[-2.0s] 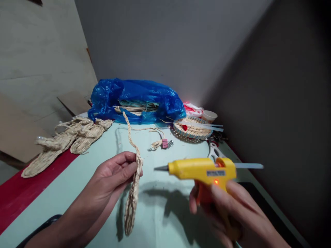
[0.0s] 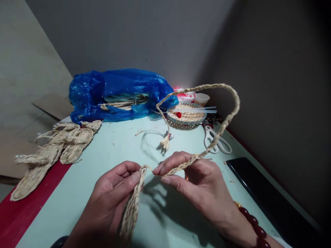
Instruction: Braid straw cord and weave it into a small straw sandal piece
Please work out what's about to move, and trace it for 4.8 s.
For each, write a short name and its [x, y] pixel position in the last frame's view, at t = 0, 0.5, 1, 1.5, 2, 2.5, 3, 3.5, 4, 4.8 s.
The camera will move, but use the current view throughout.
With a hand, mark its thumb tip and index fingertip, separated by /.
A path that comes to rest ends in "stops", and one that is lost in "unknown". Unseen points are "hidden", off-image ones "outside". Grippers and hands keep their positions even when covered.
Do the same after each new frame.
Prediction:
woven straw sole with braided cord: [132, 205] [130, 200] [130, 200] [129, 200] [128, 205] [127, 206] [127, 207] [125, 207] [126, 208] [128, 202]
left hand: [149, 172]/[143, 170] [141, 169]/[139, 171] [140, 168]/[136, 168] [137, 167]/[135, 167] [140, 170]/[134, 170] [139, 169]/[133, 167] [136, 169]/[132, 170] [136, 171]/[130, 168] [138, 172]/[132, 171] [141, 170]/[134, 162]
right hand: [160, 174]/[159, 175] [156, 181]/[154, 180] [145, 187]/[141, 186] [145, 189]/[136, 186] [147, 192]/[136, 192] [142, 199]/[131, 192] [144, 204]/[133, 196] [144, 212]/[131, 205] [140, 211]/[129, 206] [164, 181]/[146, 172]

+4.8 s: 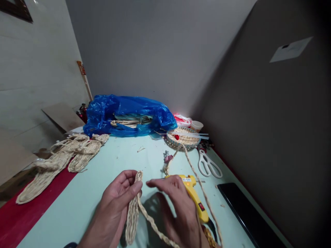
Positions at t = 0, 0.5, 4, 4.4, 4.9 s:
woven straw sole with braided cord: [133, 209] [148, 211] [154, 215] [155, 216] [141, 196]
left hand: [146, 181]/[140, 174] [158, 199]/[154, 193] [163, 196]/[162, 195] [165, 203]/[162, 211] [147, 175]/[146, 178]
right hand: [163, 194]/[150, 183] [156, 182]/[158, 195] [166, 184]/[160, 189] [163, 187]/[164, 196] [166, 173]/[163, 181]

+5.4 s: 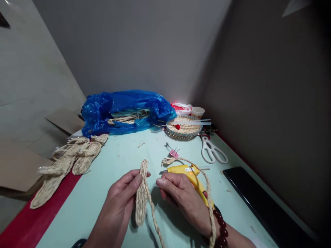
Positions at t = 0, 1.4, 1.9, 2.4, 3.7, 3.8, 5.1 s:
woven straw sole with braided cord: [142, 194] [146, 194] [149, 190] [143, 202] [149, 195] [149, 194] [125, 173]
small straw scrap: [141, 145] [141, 145] [141, 145] [141, 145] hidden hidden [125, 149]
left hand: [144, 174]/[146, 171] [148, 173]/[142, 163] [131, 160]/[127, 166] [140, 164]/[140, 177] unknown
right hand: [155, 176]/[167, 200] [144, 199]/[149, 176] [150, 196]/[153, 171] [154, 216]/[144, 188] [154, 201]/[150, 182] [154, 200]/[151, 181] [144, 224]/[138, 180]

